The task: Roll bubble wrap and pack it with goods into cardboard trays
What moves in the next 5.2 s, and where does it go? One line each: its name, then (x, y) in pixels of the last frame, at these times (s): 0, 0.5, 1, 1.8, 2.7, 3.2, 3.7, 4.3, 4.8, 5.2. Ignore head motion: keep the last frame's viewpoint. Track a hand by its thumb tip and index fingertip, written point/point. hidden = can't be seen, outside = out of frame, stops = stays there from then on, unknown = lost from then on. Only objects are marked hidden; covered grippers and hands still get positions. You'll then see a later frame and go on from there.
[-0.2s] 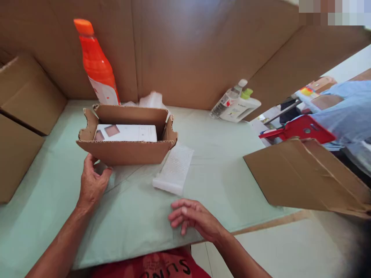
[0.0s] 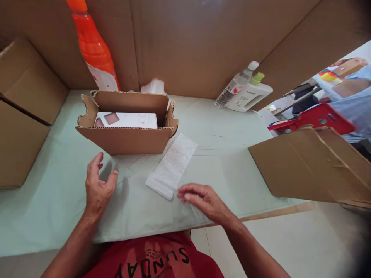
rollable bubble wrap strip: (172, 166) (170, 166) (173, 165) (182, 167) (181, 182) (170, 185) (171, 173) (160, 121) (162, 122) (162, 123)
left hand: (115, 169)/(102, 153) (141, 191)/(145, 174) (146, 194)/(156, 191) (163, 180)/(169, 174) (166, 189)/(172, 179) (165, 187)/(157, 168) (142, 175)/(139, 158) (128, 162)/(127, 153) (128, 165)/(131, 157) (104, 164)/(99, 153)
right hand: (183, 196)/(177, 195) (166, 189)/(166, 177) (171, 192)/(166, 192) (175, 198)/(173, 190) (184, 194)/(182, 185) (175, 192)/(172, 185) (185, 178)/(183, 171) (168, 116)/(170, 121) (167, 118)/(164, 121) (189, 125)/(186, 121)

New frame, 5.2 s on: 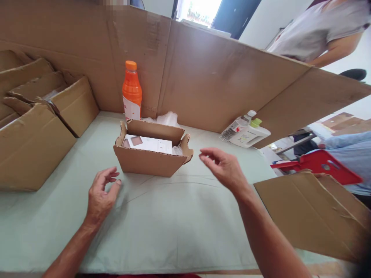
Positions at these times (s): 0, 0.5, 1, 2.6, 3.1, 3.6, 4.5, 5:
cardboard tray with white box: (152, 151) (169, 162) (109, 145) (90, 106) stops
cardboard tray with tissue packs: (313, 215) (313, 215) (313, 215) (313, 215) (313, 215) (363, 233) (154, 164) (154, 170)
rollable bubble wrap strip: (177, 151) (193, 161) (107, 162) hidden hidden hidden hidden hidden
left hand: (119, 179)/(116, 168) (141, 184)/(137, 169) (90, 157)/(82, 150) unknown
right hand: (201, 156)/(197, 152) (190, 177)/(192, 181) (141, 186)/(139, 172) (111, 222)/(107, 227) (284, 194)/(298, 182) (292, 191)/(288, 190) (186, 174)/(180, 166) (172, 137)/(167, 136)

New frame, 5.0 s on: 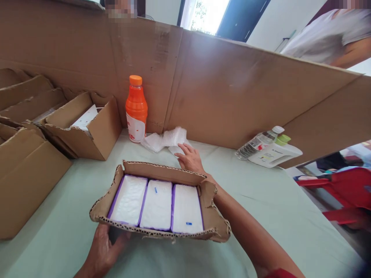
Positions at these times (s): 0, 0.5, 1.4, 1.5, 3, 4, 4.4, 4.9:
cardboard tray with tissue packs: (159, 205) (155, 203) (135, 199) (135, 198) (136, 199) (164, 165) stops
long bubble wrap strip: hidden (207, 158) (236, 185) stops
rectangular bubble wrap sheet: hidden hidden (191, 155) (191, 155) (224, 231) (213, 214) (158, 258) (153, 258)
left hand: (124, 226)/(120, 206) (126, 224)/(121, 207) (115, 231)/(103, 215) (116, 229)/(104, 214) (117, 228)/(105, 214) (133, 213)/(121, 189) (97, 269)/(94, 235) (178, 239)/(186, 233)
right hand: (181, 159)/(174, 157) (215, 183)/(223, 170) (193, 223)/(187, 202) (197, 216)/(192, 198) outside/(231, 272) (201, 221)/(198, 205) outside unknown

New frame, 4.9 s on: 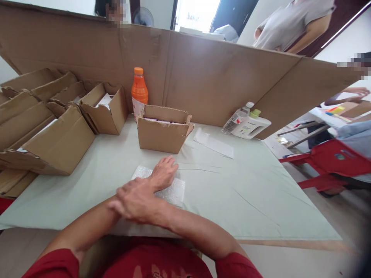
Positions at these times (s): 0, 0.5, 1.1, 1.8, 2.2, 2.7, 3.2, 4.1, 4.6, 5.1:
cardboard tray with tissue packs: (164, 130) (164, 130) (167, 130) (169, 137) (169, 137) (169, 137) (169, 137) (169, 137) (169, 137) (172, 139)
rectangular bubble wrap sheet: (159, 185) (159, 185) (159, 185) (159, 184) (153, 181) (159, 183) (160, 190) (171, 130) (176, 128) (171, 133)
left hand: (174, 173)/(180, 170) (170, 183)/(174, 182) (151, 145)/(145, 136) (137, 179)/(140, 169) (139, 180)/(143, 173) (133, 186)/(133, 176) (140, 190)/(143, 191) (159, 130)/(146, 138) (161, 126)/(160, 130) (152, 148)/(148, 142)

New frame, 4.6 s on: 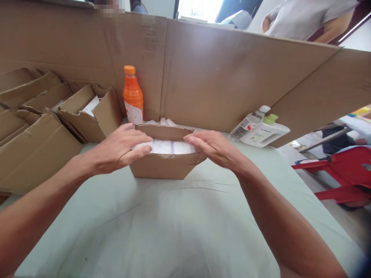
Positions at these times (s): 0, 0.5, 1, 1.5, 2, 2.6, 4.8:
cardboard tray with tissue packs: (165, 154) (168, 154) (84, 166) (67, 155) (79, 157) stops
rectangular bubble wrap sheet: (169, 147) (167, 147) (86, 161) (72, 153) (65, 141) stops
left hand: (147, 146)/(149, 147) (142, 166)/(138, 157) (72, 218)/(47, 207) (77, 196)/(46, 187) (90, 215)/(89, 198) (99, 224)/(95, 205) (151, 163)/(151, 152)
right hand: (188, 137)/(191, 149) (188, 169)/(191, 167) (117, 160)/(117, 147) (97, 183)/(95, 163) (113, 215)/(109, 199) (153, 259)/(150, 235) (239, 208)/(238, 203)

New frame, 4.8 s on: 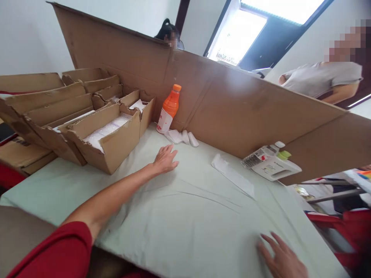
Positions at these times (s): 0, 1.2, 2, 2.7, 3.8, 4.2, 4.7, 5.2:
long bubble wrap strip: (233, 175) (233, 175) (221, 151) (216, 150) (216, 150) hidden hidden hidden
rectangular bubble wrap sheet: (107, 130) (107, 130) (107, 130) (107, 130) (113, 139) (166, 104) (199, 142) hidden
curled bubble wrap bunch: (181, 137) (208, 150) (198, 145) (198, 145) (198, 145) (198, 145) hidden hidden
left hand: (175, 165)/(175, 156) (181, 167)/(180, 159) (181, 167)/(180, 159) (181, 168)/(179, 160) (137, 164)/(141, 163) (138, 166)/(142, 166) (153, 168)/(157, 166) (152, 163)/(155, 163)
right hand: (249, 231)/(246, 227) (201, 154)/(204, 147) (216, 146)/(214, 146) (197, 167)/(197, 162) (112, 128)/(117, 124) (173, 103)/(177, 109) (194, 117)/(193, 117) (134, 108)/(130, 110)

